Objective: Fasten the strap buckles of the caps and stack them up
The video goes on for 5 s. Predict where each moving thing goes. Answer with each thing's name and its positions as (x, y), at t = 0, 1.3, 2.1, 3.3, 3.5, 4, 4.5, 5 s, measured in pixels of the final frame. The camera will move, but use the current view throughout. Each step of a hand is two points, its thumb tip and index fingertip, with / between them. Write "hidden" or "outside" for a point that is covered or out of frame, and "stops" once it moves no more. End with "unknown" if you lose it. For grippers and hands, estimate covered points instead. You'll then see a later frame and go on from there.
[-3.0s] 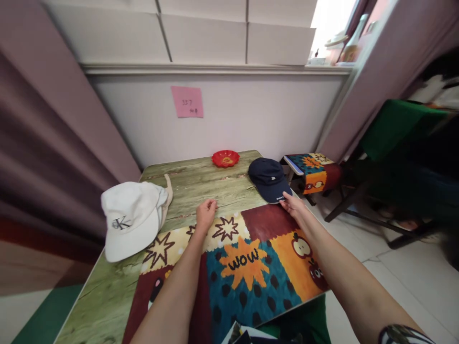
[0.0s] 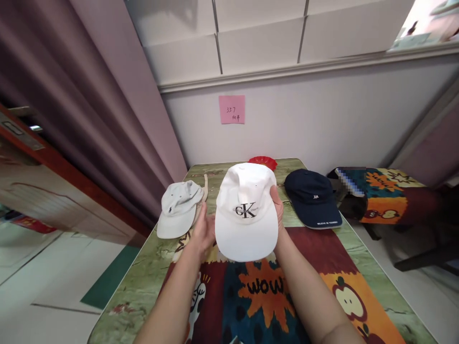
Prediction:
white CK baseball cap: (246, 210) (241, 207) (246, 205) (242, 201) (242, 202) (241, 199) (241, 190) (239, 199)
right hand: (271, 185)/(248, 180) (270, 186)/(247, 186) (267, 185)/(251, 184) (261, 190)/(252, 189) (263, 190)/(255, 187) (262, 187)/(261, 182) (262, 186)/(263, 181) (267, 187)/(264, 185)

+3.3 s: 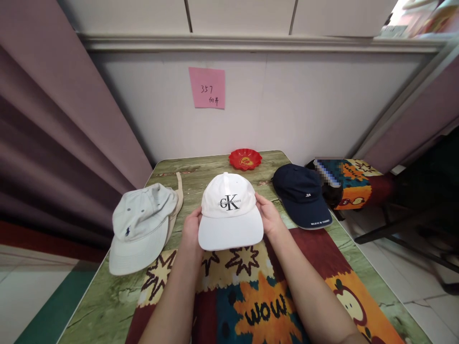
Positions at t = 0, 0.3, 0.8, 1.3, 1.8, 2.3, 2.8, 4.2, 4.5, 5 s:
left hand: (207, 207)/(212, 202) (207, 203)/(214, 197) (200, 199)/(201, 197) (199, 197)/(200, 193) (195, 205)/(201, 196) (219, 223)/(218, 205) (221, 213)/(221, 206) (225, 207)/(224, 202) (222, 206)/(221, 201) (222, 204)/(221, 201)
right hand: (252, 194)/(241, 193) (254, 194)/(245, 192) (257, 194)/(255, 187) (258, 193)/(258, 187) (261, 192)/(257, 189) (226, 223)/(229, 215) (239, 208)/(242, 211) (248, 195)/(247, 201) (234, 205)/(233, 212) (233, 205)/(232, 208)

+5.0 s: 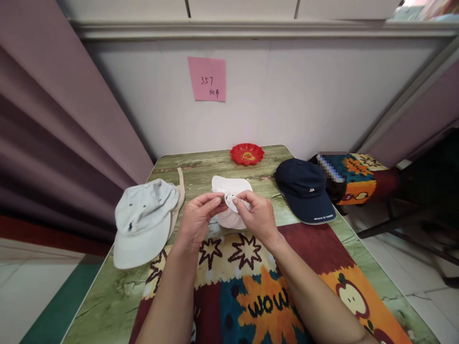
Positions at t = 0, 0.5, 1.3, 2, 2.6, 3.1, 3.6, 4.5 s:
left hand: (224, 199)/(223, 196) (226, 199)/(225, 196) (228, 200)/(226, 198) (214, 196)/(210, 195) (215, 192)/(211, 192) (217, 196)/(214, 194) (220, 197)/(217, 196) (225, 200)/(222, 198)
right hand: (235, 200)/(234, 203) (233, 203)/(233, 206) (238, 203)/(235, 205) (239, 207)/(237, 203) (241, 200)/(242, 192) (242, 197)/(239, 197) stops

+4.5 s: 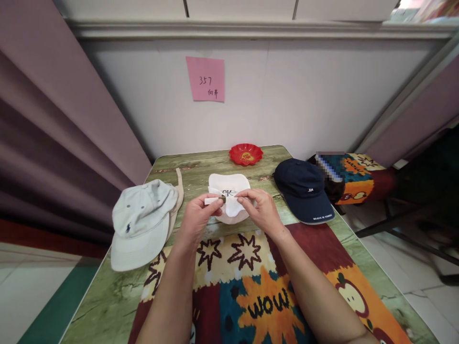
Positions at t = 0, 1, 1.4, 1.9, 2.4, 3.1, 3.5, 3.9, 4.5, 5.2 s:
left hand: (225, 201)/(221, 199) (229, 204)/(228, 205) (232, 205)/(225, 199) (231, 203)/(229, 195) (208, 199)/(209, 200) (213, 201)/(215, 204) (209, 201)/(213, 201) (216, 203)/(215, 206) (215, 202)/(215, 208) (241, 215)/(237, 211)
right hand: (239, 199)/(235, 200) (229, 207)/(227, 203) (231, 205)/(230, 203) (232, 204)/(231, 204) (246, 197)/(242, 201) (249, 196)/(248, 201) (247, 196)/(248, 202) (240, 199)/(242, 206) (242, 199)/(249, 211) (243, 193)/(251, 207)

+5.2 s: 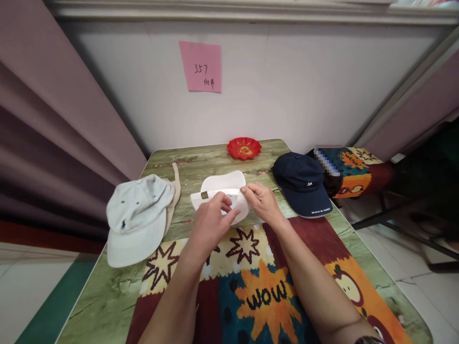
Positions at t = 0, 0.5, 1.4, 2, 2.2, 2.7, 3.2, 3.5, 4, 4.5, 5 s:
white CK baseball cap: (222, 194) (223, 194) (224, 200) (224, 201) (224, 201) (223, 201) (224, 206) (225, 204) (223, 213) (236, 198) (229, 203)
left hand: (240, 210)/(235, 206) (236, 214)/(234, 225) (201, 205)/(203, 202) (204, 205)/(204, 207) (205, 205)/(205, 207) (187, 202)/(191, 190) (199, 201)/(203, 195) (188, 184)/(198, 176) (193, 186)/(220, 180) (200, 185)/(224, 178) (183, 190)/(227, 174)
right hand: (241, 188)/(249, 201) (240, 190)/(245, 202) (238, 193)/(240, 202) (237, 195)/(241, 203) (235, 201)/(240, 205) (262, 190)/(250, 180) (253, 192)/(246, 190) (255, 179)/(248, 179) (253, 183)/(235, 182) (258, 179)/(232, 181) (253, 182)/(228, 182)

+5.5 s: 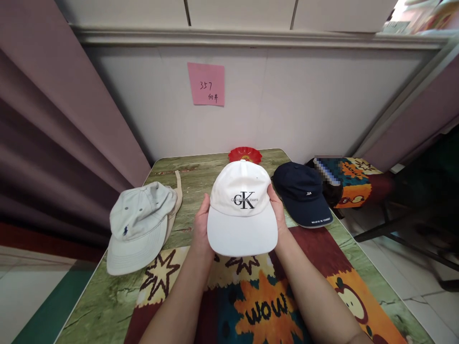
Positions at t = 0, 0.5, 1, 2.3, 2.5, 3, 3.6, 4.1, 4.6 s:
white CK baseball cap: (242, 208) (214, 198) (237, 186) (301, 181) (303, 184) (303, 187) (306, 194) stops
pale gray Polo baseball cap: (140, 226) (140, 226) (140, 226) (140, 226) (140, 226) (140, 226) (140, 226) (144, 224) (159, 208)
left hand: (212, 191)/(236, 184) (183, 190)/(201, 178) (209, 206)/(221, 205) (252, 259)/(255, 251) (252, 259)/(254, 251) (251, 262)/(254, 256) (213, 246)/(215, 240) (125, 209)/(124, 212) (135, 174)/(132, 178)
right hand: (265, 183)/(242, 183) (244, 194)/(235, 193) (264, 196)/(262, 187) (330, 193)/(328, 192) (333, 199)/(335, 199) (330, 206)/(335, 206) (243, 194)/(242, 190) (238, 195)/(236, 193) (223, 192)/(212, 196)

